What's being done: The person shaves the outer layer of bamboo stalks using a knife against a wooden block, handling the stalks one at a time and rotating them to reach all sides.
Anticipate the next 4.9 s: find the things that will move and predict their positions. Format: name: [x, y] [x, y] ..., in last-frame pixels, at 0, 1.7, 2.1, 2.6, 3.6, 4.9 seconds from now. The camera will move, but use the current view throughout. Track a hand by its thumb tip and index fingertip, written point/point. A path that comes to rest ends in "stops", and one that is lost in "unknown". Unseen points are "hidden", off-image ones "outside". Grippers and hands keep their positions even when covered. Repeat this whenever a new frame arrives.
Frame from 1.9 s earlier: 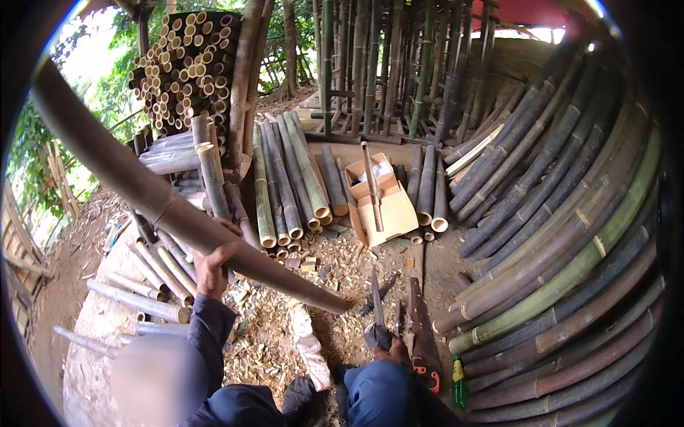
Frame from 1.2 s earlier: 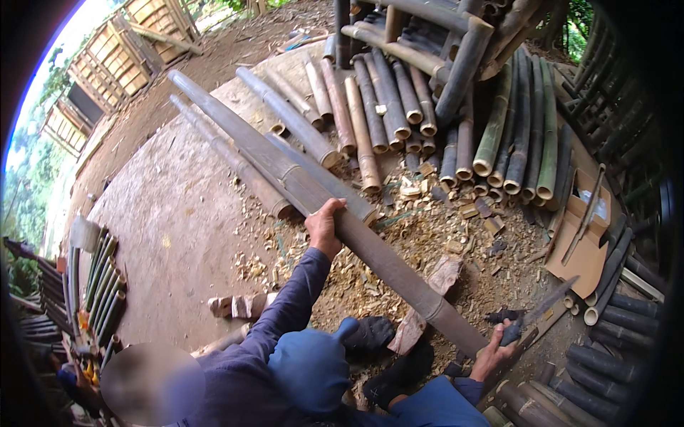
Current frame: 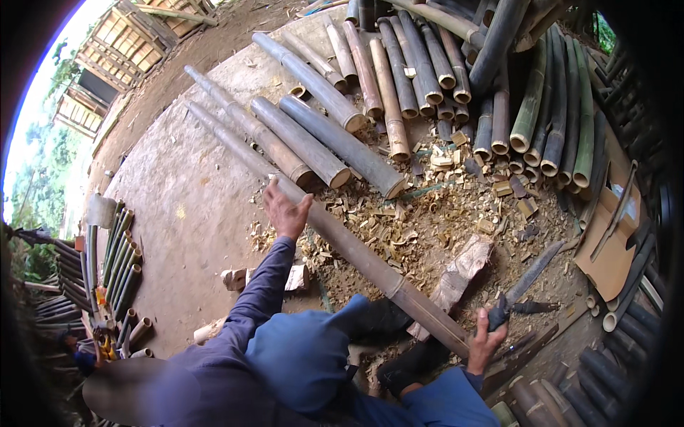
long brown bamboo pole: [318, 219] [342, 227] [338, 226] [342, 225] [344, 229] [344, 231]
long knife with black-wrapped handle: [515, 291] [469, 278] [474, 270] [489, 299] [475, 277] [484, 265]
left hand: [316, 199]/[289, 183] [371, 261]/[380, 246] [373, 257]/[380, 243] [377, 258]/[384, 244] [384, 254]/[389, 241] [376, 263]/[391, 238]

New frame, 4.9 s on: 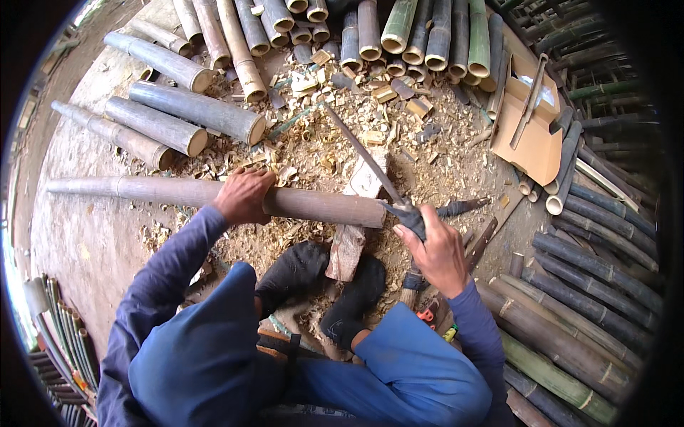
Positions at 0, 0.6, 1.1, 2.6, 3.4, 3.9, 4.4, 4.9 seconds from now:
long brown bamboo pole: [221, 196] [228, 192] [223, 195] [221, 196] [216, 197] [217, 198] [274, 206] [265, 207]
long knife with black-wrapped handle: [383, 179] [400, 212] [396, 198] [394, 201] [415, 204] [427, 216] [411, 230] [379, 223]
left hand: [267, 216]/[273, 184] [274, 215]/[279, 192] [274, 211]/[277, 190] [284, 202]/[281, 191] [254, 220]/[255, 184] [239, 212]/[239, 171] [276, 211]/[273, 197] [209, 220]/[208, 193]
right hand: [400, 228]/[419, 216] [407, 232]/[422, 221] [414, 228]/[427, 214] [416, 239]/[430, 228] [420, 240]/[428, 230] [422, 246]/[419, 242] [409, 258]/[398, 260] [380, 251]/[374, 255]

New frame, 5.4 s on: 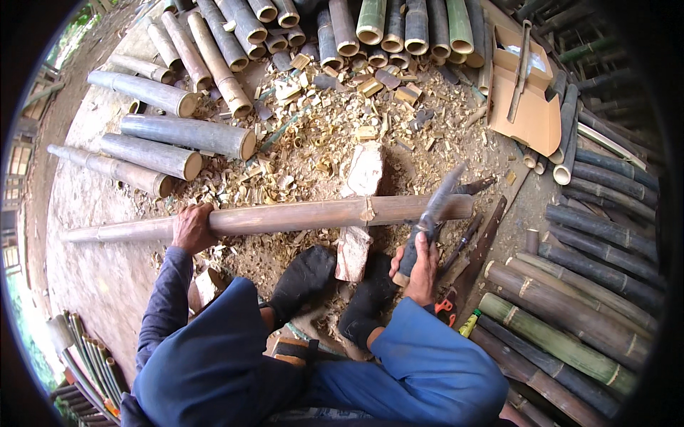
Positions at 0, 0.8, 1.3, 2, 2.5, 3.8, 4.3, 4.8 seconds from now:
long knife with black-wrapped handle: [430, 220] [423, 225] [373, 217] [335, 234] [383, 217] [421, 195] [362, 221] [476, 176]
left hand: [215, 234]/[211, 219] [216, 231]/[211, 217] [213, 232]/[209, 218] [216, 231]/[212, 217] [211, 239]/[214, 218] [208, 240]/[212, 219] [209, 241]/[213, 218] [249, 239]/[255, 194]
right hand: [416, 236]/[405, 241] [404, 236]/[397, 240] [373, 245]/[370, 248] [354, 263]/[353, 265] [384, 245]/[378, 249] [395, 244]/[403, 232] [370, 252]/[380, 236] [450, 210]/[461, 201]

